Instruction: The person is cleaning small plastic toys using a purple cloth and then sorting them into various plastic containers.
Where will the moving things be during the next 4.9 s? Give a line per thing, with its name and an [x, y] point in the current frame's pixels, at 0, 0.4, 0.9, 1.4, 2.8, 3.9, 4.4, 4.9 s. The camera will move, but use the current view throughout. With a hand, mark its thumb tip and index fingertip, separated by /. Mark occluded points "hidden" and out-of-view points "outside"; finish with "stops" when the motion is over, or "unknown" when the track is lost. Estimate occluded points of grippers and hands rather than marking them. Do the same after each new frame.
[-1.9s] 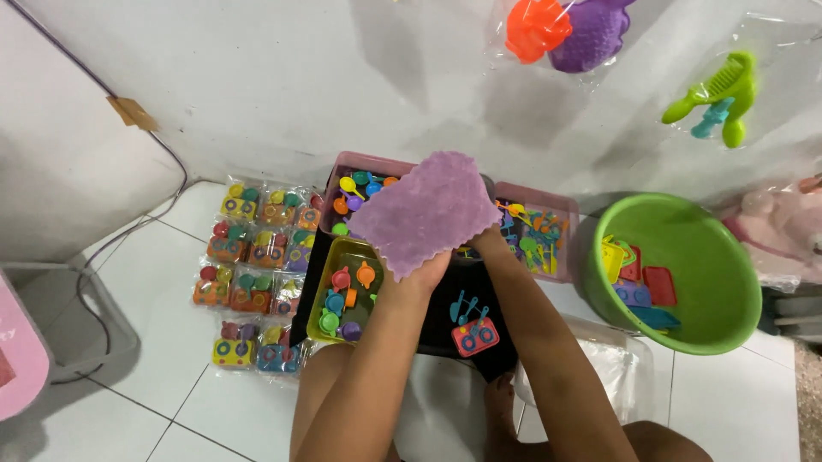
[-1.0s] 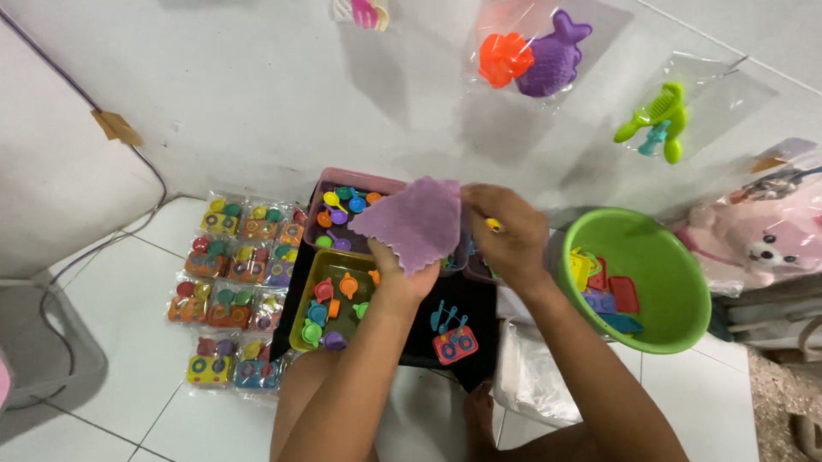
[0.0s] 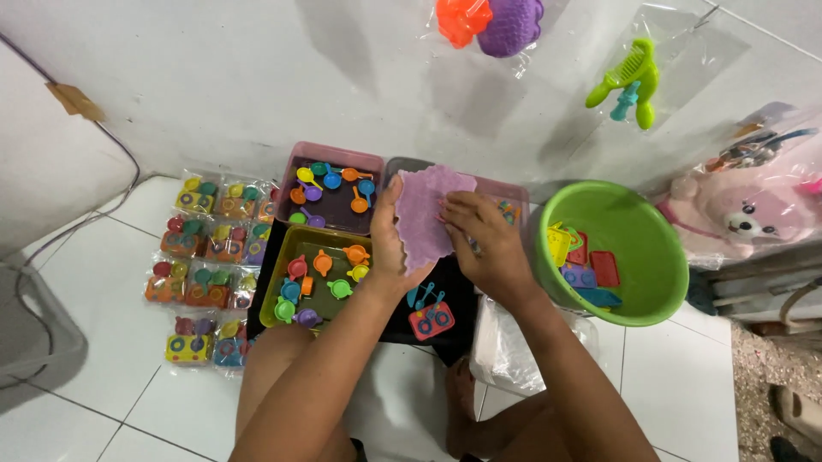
purple cloth: [426, 213] [433, 215] [443, 223] [439, 224] [399, 196] [375, 173] [373, 173] [416, 200]
small red toy piece: [444, 204] hidden hidden hidden hidden [422, 292] stops
left hand: [387, 172]/[431, 172] [406, 192]/[440, 180] [422, 199]/[446, 189] [419, 202]/[442, 197] [365, 180]/[378, 168] [330, 165]/[339, 152] [332, 163]/[340, 151] [388, 178]/[401, 168]
right hand: [447, 222]/[440, 215] [448, 228]/[444, 223] [469, 219]/[463, 219] [468, 223]/[458, 219] [464, 250]/[469, 249] [398, 201]/[401, 201] [418, 204]/[417, 203] [474, 200]/[481, 191]

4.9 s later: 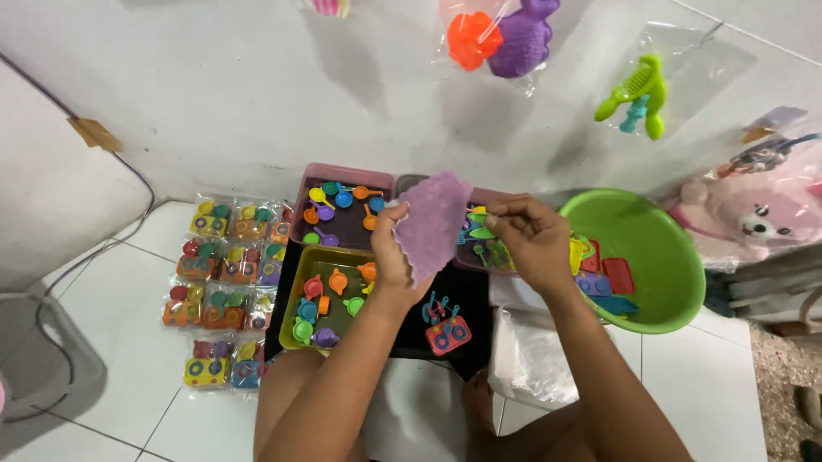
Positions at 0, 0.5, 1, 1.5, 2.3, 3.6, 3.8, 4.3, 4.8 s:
purple cloth: [432, 225] [468, 247] [469, 260] [468, 262] [464, 260] [375, 211] [345, 198] [315, 177] [305, 173]
small green toy vegetables: [492, 222] [476, 247] [477, 253] [481, 251] [469, 263] hidden hidden hidden hidden
left hand: [404, 205]/[416, 193] [453, 216]/[469, 227] [455, 230]/[469, 235] [459, 231]/[478, 237] [451, 236]/[470, 235] [330, 201]/[347, 190] [282, 185]/[312, 169] [224, 178]/[273, 150] [218, 176]/[254, 152]
right hand: [487, 221]/[494, 211] [490, 254]/[485, 248] [494, 254]/[486, 259] [500, 251]/[493, 257] [487, 263]/[478, 269] [450, 302]/[453, 302] [436, 308]/[435, 307] [376, 213]/[375, 212] [376, 207]/[375, 202]

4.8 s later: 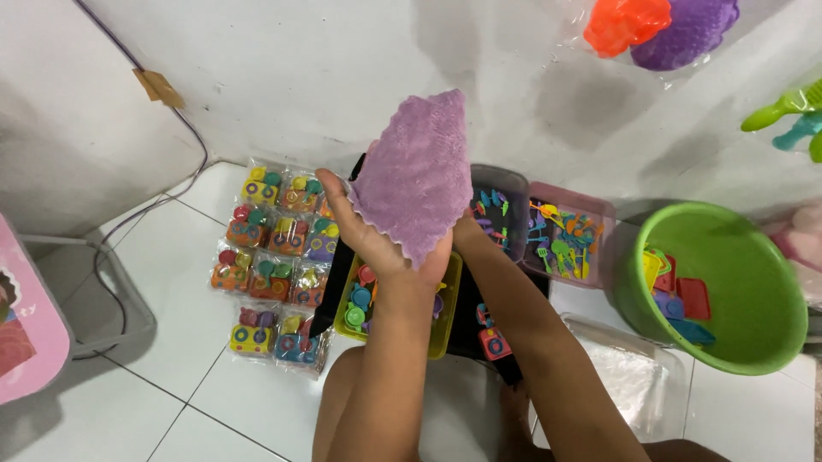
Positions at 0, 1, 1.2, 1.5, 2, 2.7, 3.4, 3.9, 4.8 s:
purple cloth: [415, 173] [480, 210] [547, 253] [545, 267] [560, 261] [572, 288] [577, 284] [580, 276] [573, 285]
orange toy frying pan: hidden [564, 191] [596, 230] [581, 257] [582, 247] [603, 275] [596, 273] [582, 284] [588, 287]
left hand: [327, 169]/[359, 141] [422, 169]/[458, 163] [522, 193]/[558, 206] [542, 220]/[546, 234] [581, 241]/[550, 249] [579, 241]/[588, 252] [560, 243]/[588, 258] [549, 232]/[578, 254] [551, 244]/[592, 257]
right hand: [451, 203]/[450, 198] [570, 199]/[580, 181] [597, 225]/[604, 230] [569, 277]/[577, 263] [587, 267]/[594, 261] [615, 288]/[610, 269] [589, 286]/[589, 284] [577, 295]/[574, 297] [582, 300]/[585, 301]

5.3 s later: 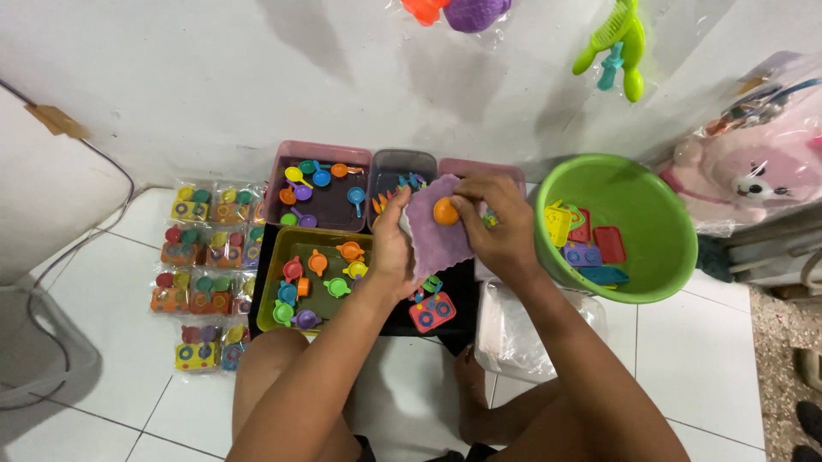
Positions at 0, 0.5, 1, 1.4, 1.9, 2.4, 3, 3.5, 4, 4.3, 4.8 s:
purple cloth: [434, 228] [425, 214] [434, 201] [429, 207] [436, 216] [445, 207] [447, 213] [453, 204] [447, 199] [441, 197] [452, 193]
orange toy frying pan: [446, 212] [453, 197] [466, 183] [461, 190] [467, 193] [453, 198] [451, 197] [449, 196] [446, 196] [445, 193] [455, 190]
left hand: [403, 189]/[434, 189] [387, 173]/[420, 192] [401, 199]/[426, 185] [396, 192]/[423, 183] [382, 174]/[441, 183] [436, 185]/[430, 182] [448, 189]/[431, 182] [447, 203]/[438, 170] [432, 183]/[434, 181] [432, 181]/[426, 172] [433, 189]/[437, 177]
right hand: [455, 197]/[456, 192] [450, 208]/[457, 195] [461, 193]/[473, 181] [460, 197]/[468, 182] [461, 200]/[473, 182] [455, 204]/[486, 168] [463, 199]/[463, 206] [467, 196]/[472, 204] [463, 194]/[478, 180] [445, 202]/[452, 193] [454, 202]/[468, 188]

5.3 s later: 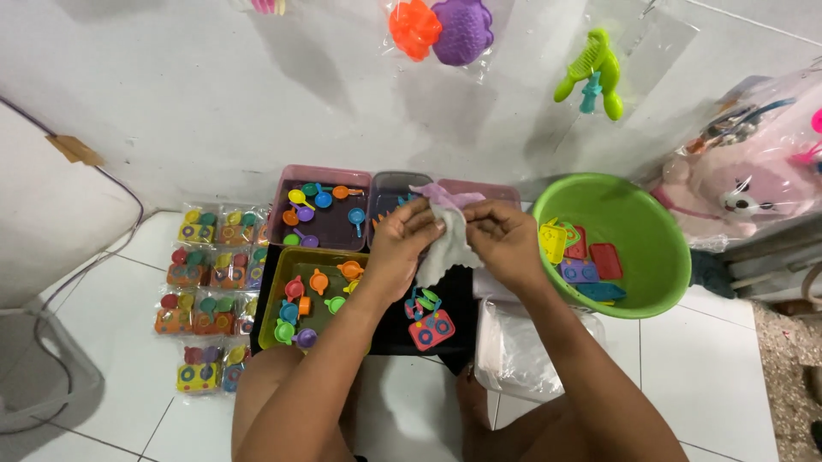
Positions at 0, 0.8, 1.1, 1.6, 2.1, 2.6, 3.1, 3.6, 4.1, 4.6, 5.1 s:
purple cloth: [446, 228] [429, 224] [423, 230] [420, 228] [435, 239] [453, 244] [417, 215] [428, 229] [422, 223] [360, 195] [317, 192]
orange toy frying pan: [446, 212] [443, 213] [457, 208] [445, 228] [448, 231] [463, 217] [447, 235] [435, 227] [420, 218] [420, 278] [419, 293]
left hand: [444, 227]/[440, 200] [426, 258]/[433, 234] [407, 213]/[420, 229] [398, 222]/[421, 221] [424, 216]/[416, 247] [459, 245]/[458, 243] [423, 216]/[420, 218] [436, 239]/[423, 256] [412, 223]/[419, 234] [318, 190]/[330, 185] [303, 221]/[313, 213]
right hand: [463, 229]/[465, 217] [445, 227]/[447, 212] [452, 218]/[447, 212] [428, 237]/[446, 216] [430, 243]/[453, 218] [464, 229]/[463, 217] [449, 239]/[446, 246] [458, 239]/[459, 240] [422, 244]/[419, 250] [452, 284]/[449, 289] [383, 294]/[387, 294]

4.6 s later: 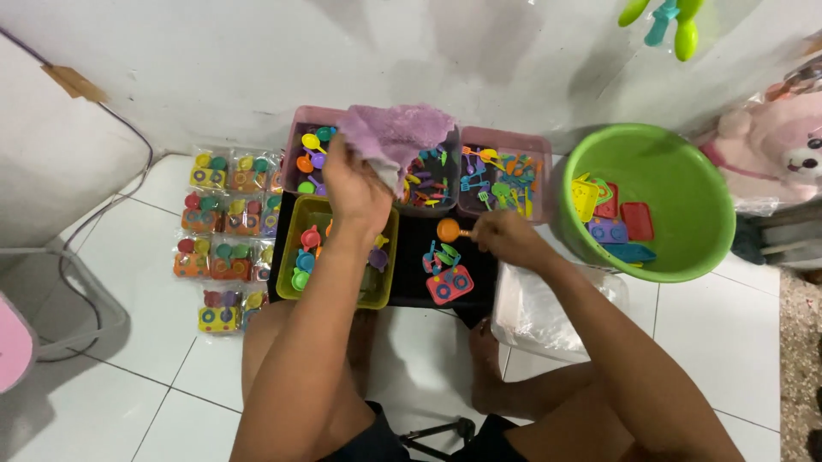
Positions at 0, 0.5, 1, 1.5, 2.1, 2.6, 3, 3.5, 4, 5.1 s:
purple cloth: [392, 136] [343, 132] [362, 132] [453, 177] [473, 191] [465, 184] [472, 174] [478, 185] [474, 183] [482, 199]
orange toy frying pan: [450, 230] [446, 246] [444, 261] stops
green toy teapot: hidden hidden hidden [487, 152] [505, 187] [489, 175] [490, 162] [495, 182] [502, 183] [503, 196]
left hand: [347, 128]/[359, 123] [329, 164]/[339, 155] [355, 172]/[364, 160] [455, 167]/[464, 153] [464, 180]/[483, 157] [462, 167]/[470, 160] [482, 174]/[483, 157] [477, 179]/[483, 175] [490, 178]/[468, 200] [488, 167]/[494, 174]
right hand: [482, 238]/[479, 243] [408, 245]/[413, 245] [344, 261]/[340, 250] [473, 172]/[496, 136] [497, 199]/[497, 168] [483, 190]/[479, 190] [498, 189]/[490, 182] [492, 192]/[489, 162] [489, 199]/[494, 163] [505, 183]/[491, 184]

